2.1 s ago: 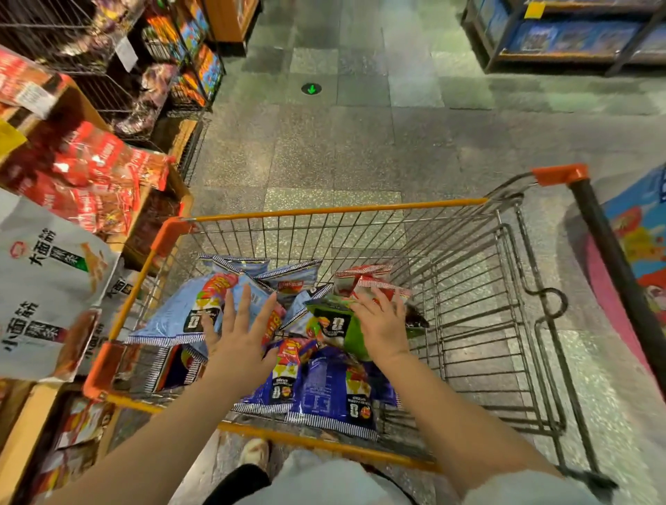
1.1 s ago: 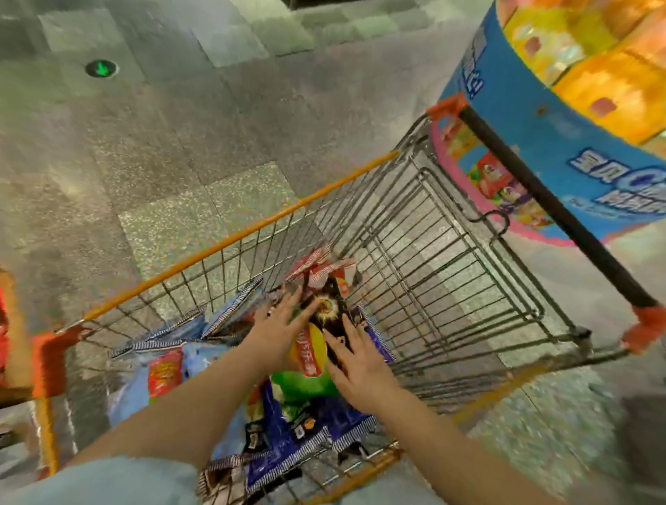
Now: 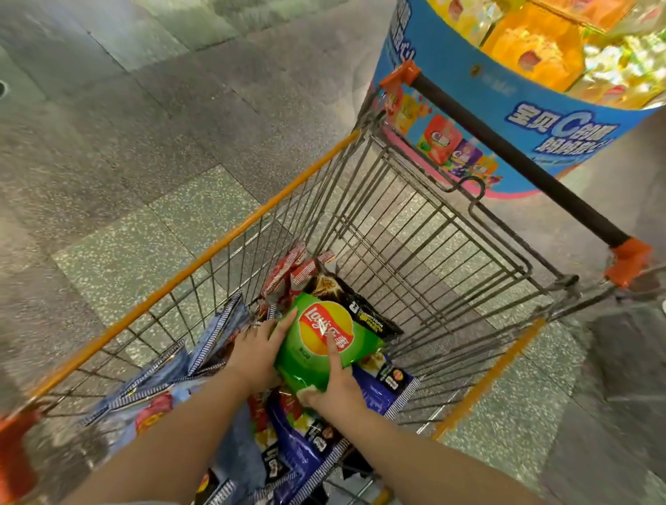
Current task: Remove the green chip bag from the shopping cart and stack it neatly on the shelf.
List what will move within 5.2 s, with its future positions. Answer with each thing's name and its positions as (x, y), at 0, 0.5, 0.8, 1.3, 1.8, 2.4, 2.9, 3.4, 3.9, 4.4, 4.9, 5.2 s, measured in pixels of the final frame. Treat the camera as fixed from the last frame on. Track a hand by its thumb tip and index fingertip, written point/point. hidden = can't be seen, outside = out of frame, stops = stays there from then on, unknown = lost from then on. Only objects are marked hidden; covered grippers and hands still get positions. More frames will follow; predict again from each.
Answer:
green Lay's chip bag: (328, 333) (309, 256) (291, 213) hidden hidden hidden hidden hidden hidden hidden hidden hidden
left hand: (290, 373)/(290, 306) (285, 326)/(233, 250) (295, 303)/(139, 220) unknown
right hand: (300, 389)/(328, 327) (296, 329)/(312, 251) (320, 302)/(314, 180) unknown

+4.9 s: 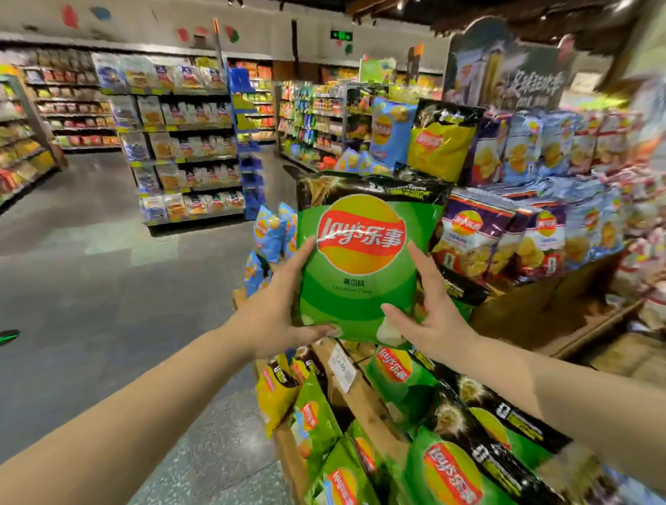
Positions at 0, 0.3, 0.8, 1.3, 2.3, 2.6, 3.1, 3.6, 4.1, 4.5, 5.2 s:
green Lay's chip bag: (362, 255) (371, 270) (385, 324) (377, 375) (381, 398) (379, 392) (376, 384) (378, 388) (385, 390) (384, 384) (388, 390)
left hand: (339, 330)/(313, 232) (338, 320)/(326, 243) (334, 339)/(342, 280) (336, 386)/(364, 330) (356, 397)/(367, 349) (357, 388)/(367, 345) (353, 382)/(365, 340) (326, 411)/(371, 359) (349, 385)/(381, 356) (362, 383)/(387, 355) (354, 396)/(386, 361)
right hand: (380, 305)/(404, 240) (363, 300)/(396, 248) (356, 345)/(392, 309) (348, 386)/(390, 360) (368, 423)/(404, 398) (369, 418)/(403, 394) (371, 410)/(399, 386) (363, 407)/(398, 375) (350, 424)/(391, 388) (371, 401)/(393, 371) (356, 432)/(355, 396)

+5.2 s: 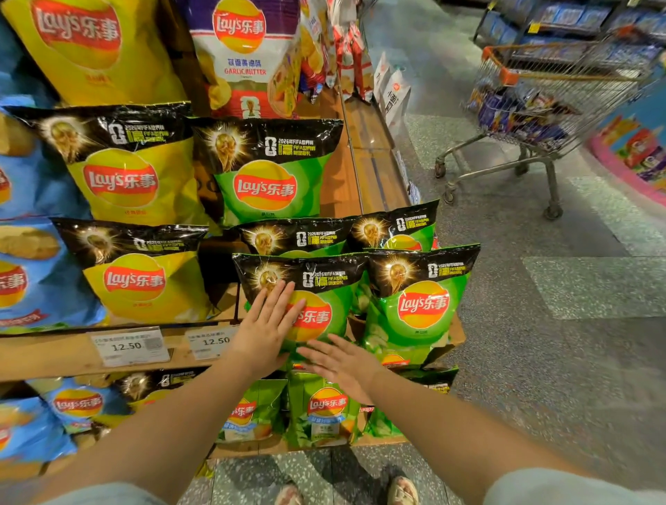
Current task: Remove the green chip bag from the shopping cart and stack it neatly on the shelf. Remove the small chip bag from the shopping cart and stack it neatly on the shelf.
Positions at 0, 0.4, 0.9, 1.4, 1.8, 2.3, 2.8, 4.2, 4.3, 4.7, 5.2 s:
left hand: (295, 353)/(297, 290) (272, 399)/(299, 308) (286, 350)/(291, 293) (295, 390)/(295, 313) (334, 338)/(331, 280) (324, 328)/(324, 278) (358, 244)/(352, 189) outside outside outside outside
right hand: (331, 371)/(298, 351) (326, 356)/(303, 332) (337, 349)/(316, 304) (363, 324)/(383, 280) (387, 327)/(423, 271) (396, 322)/(413, 274) (446, 206)/(436, 158) outside outside outside outside

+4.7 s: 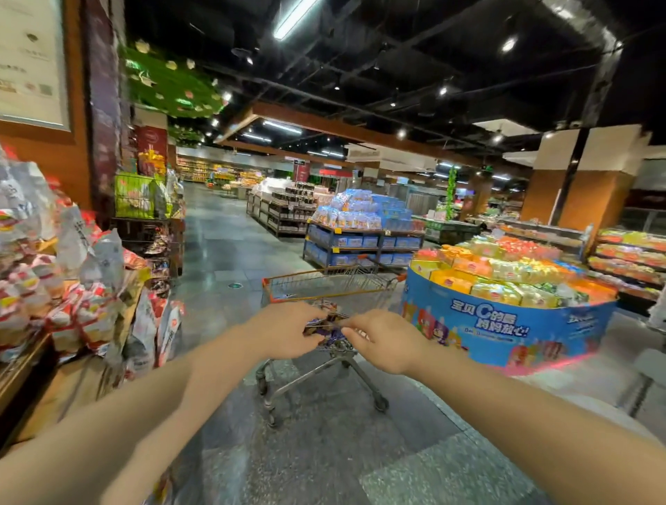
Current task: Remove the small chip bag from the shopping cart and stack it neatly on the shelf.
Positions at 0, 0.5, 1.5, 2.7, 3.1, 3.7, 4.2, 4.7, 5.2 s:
small light blue striped chip bag: hidden hidden (299, 266) (283, 297) (284, 293) (289, 247) (286, 231) (254, 231) (205, 242)
left hand: (326, 330)/(331, 309) (339, 292)/(340, 284) (292, 256)/(291, 240) (275, 272)/(269, 260) (272, 271)/(270, 257) (292, 261)/(276, 242) (291, 245)/(276, 228) (268, 239)/(249, 222) (225, 250)/(206, 230)
right hand: (343, 325)/(343, 326) (360, 285)/(360, 284) (311, 263)/(306, 251) (296, 298)/(284, 294) (299, 288)/(289, 283) (300, 234)/(298, 234) (293, 224)/(296, 214) (265, 237)/(263, 225) (221, 247)/(218, 231)

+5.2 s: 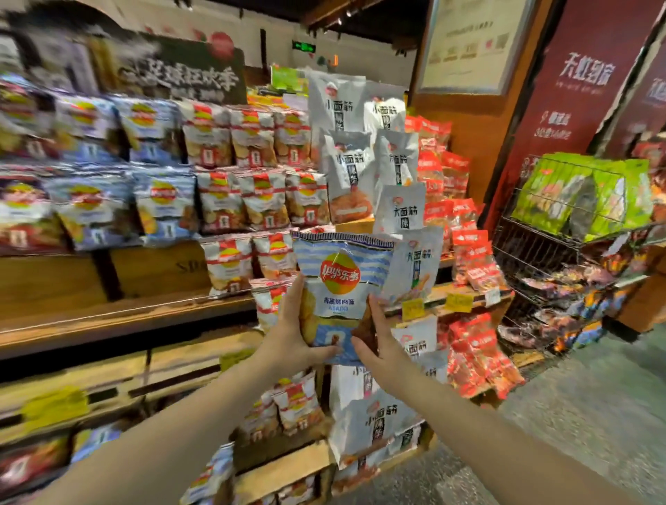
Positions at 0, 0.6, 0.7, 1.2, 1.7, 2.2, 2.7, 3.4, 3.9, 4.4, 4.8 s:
small light blue striped chip bag: (339, 297) (160, 283) (147, 284) (156, 250) (165, 265) (172, 283) (172, 280) (174, 275) (167, 261) (152, 268) (152, 268)
left hand: (342, 344)/(301, 269) (156, 319)/(103, 258) (146, 314)/(91, 260) (142, 267)/(119, 230) (156, 281)/(151, 244) (152, 297)/(151, 262) (157, 306)/(159, 301) (161, 278)/(159, 249) (150, 243)/(146, 222) (166, 262)/(174, 240) (244, 360)/(269, 329)
right hand: (349, 333)/(370, 290) (162, 308)/(177, 263) (153, 306)/(165, 261) (161, 271)/(168, 234) (181, 273)/(181, 246) (183, 285)/(188, 262) (181, 300)/(163, 269) (174, 266)/(179, 244) (164, 246)/(177, 234) (175, 266)/(196, 254) (256, 356)/(286, 338)

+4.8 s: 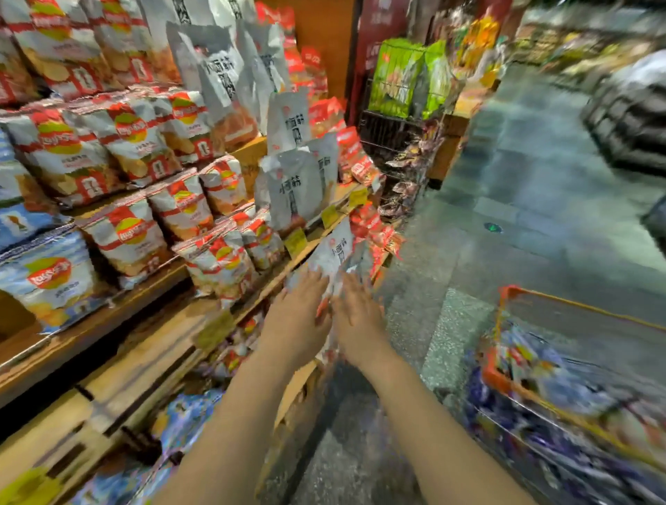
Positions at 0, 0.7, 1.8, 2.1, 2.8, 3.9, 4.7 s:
small light blue striped chip bag: hidden hidden (587, 371) (573, 366) (606, 390) (663, 318) (521, 234)
left hand: (331, 300)/(328, 265) outside/(654, 401) (564, 361)/(556, 327) (568, 355)/(563, 318) (572, 365)/(574, 323) (647, 355)/(613, 290) (524, 286)/(493, 237)
right hand: (334, 293)/(341, 268) outside/(664, 418) (564, 383)/(583, 368) (548, 381)/(564, 362) (612, 377)/(588, 361) outside/(642, 267) (554, 253)/(541, 223)

